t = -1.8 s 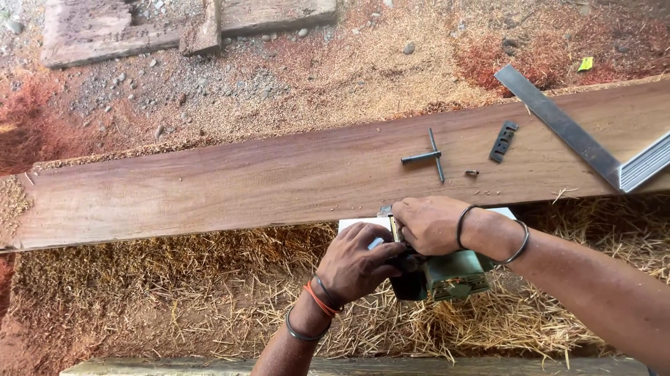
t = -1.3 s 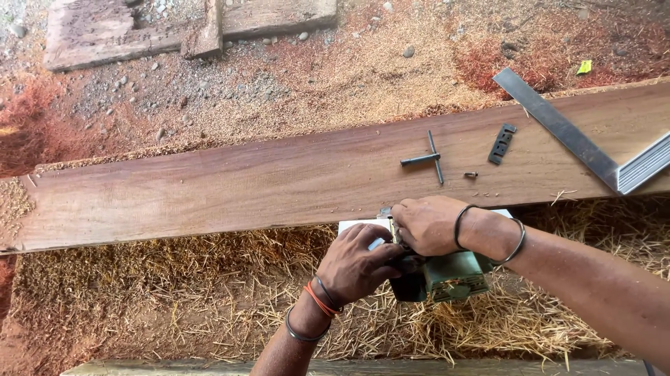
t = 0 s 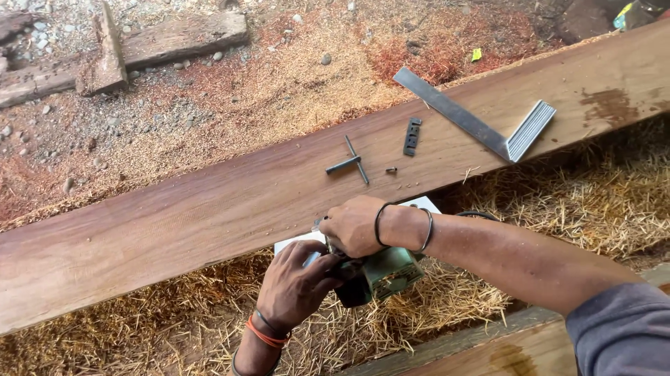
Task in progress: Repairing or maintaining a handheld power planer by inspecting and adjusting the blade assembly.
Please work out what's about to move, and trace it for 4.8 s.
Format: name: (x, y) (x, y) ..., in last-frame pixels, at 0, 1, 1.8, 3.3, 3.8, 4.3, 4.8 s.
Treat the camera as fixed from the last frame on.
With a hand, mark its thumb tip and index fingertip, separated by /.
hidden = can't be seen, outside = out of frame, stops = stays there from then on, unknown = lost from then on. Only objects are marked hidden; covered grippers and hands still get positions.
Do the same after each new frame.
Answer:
right hand: (330, 242)/(336, 234) (329, 240)/(337, 231) (332, 241)/(336, 232) (338, 237)/(337, 228) (336, 240)/(343, 232) (334, 227)/(342, 223) (333, 228)/(343, 226)

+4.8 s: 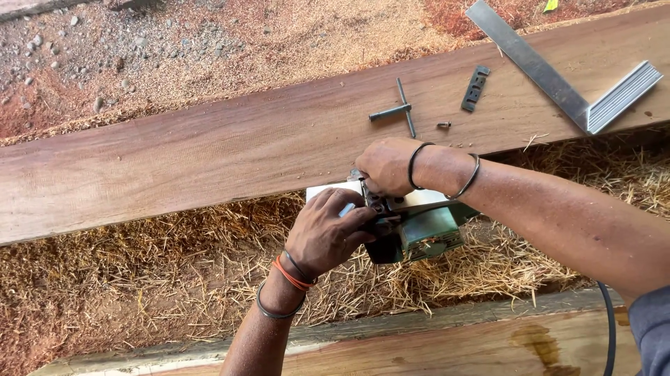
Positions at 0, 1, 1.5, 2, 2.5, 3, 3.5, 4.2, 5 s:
green handheld power planer: (398, 216) (396, 215) (397, 215) (398, 214) (397, 213) (397, 213) (397, 211) (414, 211) (412, 213)
right hand: (371, 185)/(381, 184) (371, 196)/(383, 196) (370, 197)/(379, 196) (370, 194)/(383, 194) (371, 195)/(381, 194) (372, 193)/(382, 194) (386, 185)/(391, 182) (476, 198)/(480, 191) (478, 209)/(475, 191)

